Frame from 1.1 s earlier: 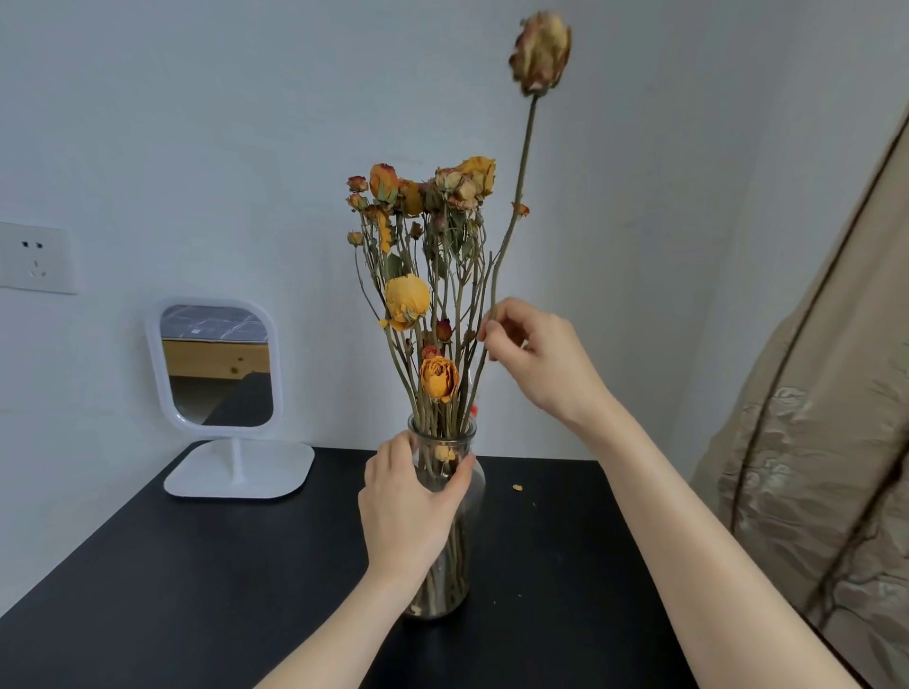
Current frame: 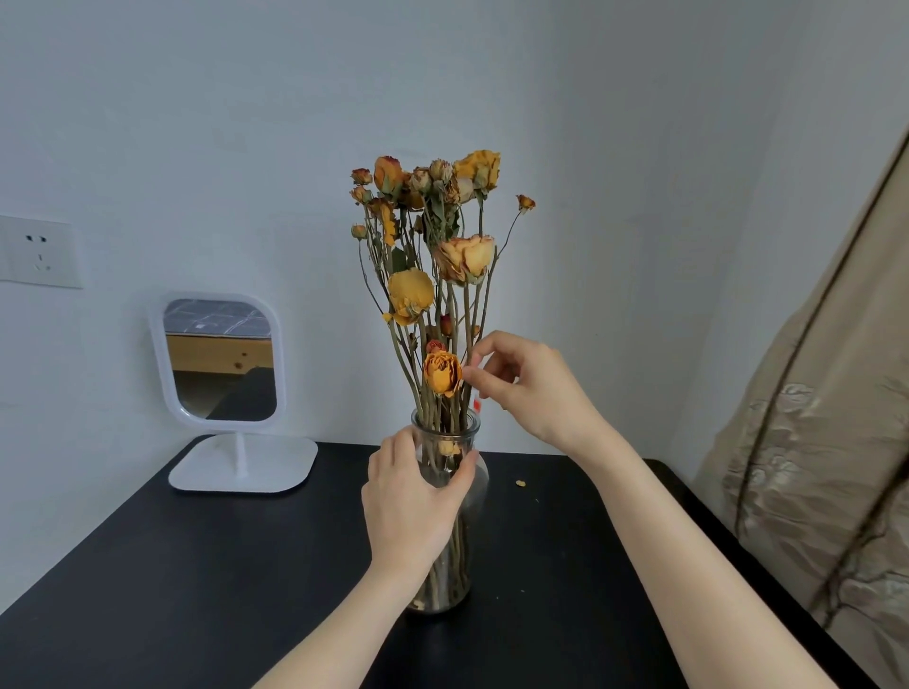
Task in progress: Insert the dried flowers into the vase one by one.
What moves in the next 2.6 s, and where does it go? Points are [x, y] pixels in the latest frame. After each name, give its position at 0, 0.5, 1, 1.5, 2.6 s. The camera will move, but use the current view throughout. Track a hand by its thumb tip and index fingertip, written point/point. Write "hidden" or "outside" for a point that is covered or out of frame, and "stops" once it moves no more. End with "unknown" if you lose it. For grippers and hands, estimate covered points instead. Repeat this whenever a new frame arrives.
dried peach-brown rose with stem: [467, 305] [521, 327] [500, 322] [444, 300] [429, 287]
glass vase with dried flowers: [445, 500] [445, 500] [429, 495] [393, 450] [385, 421]
left hand: [477, 449]/[434, 433] [462, 515]/[390, 440] [446, 539]/[399, 458] [405, 482]/[364, 415] [396, 452]/[351, 399]
right hand: [460, 367]/[465, 370] [458, 505]/[474, 451] [413, 532]/[456, 450] [382, 474]/[419, 416] [380, 443]/[411, 395]

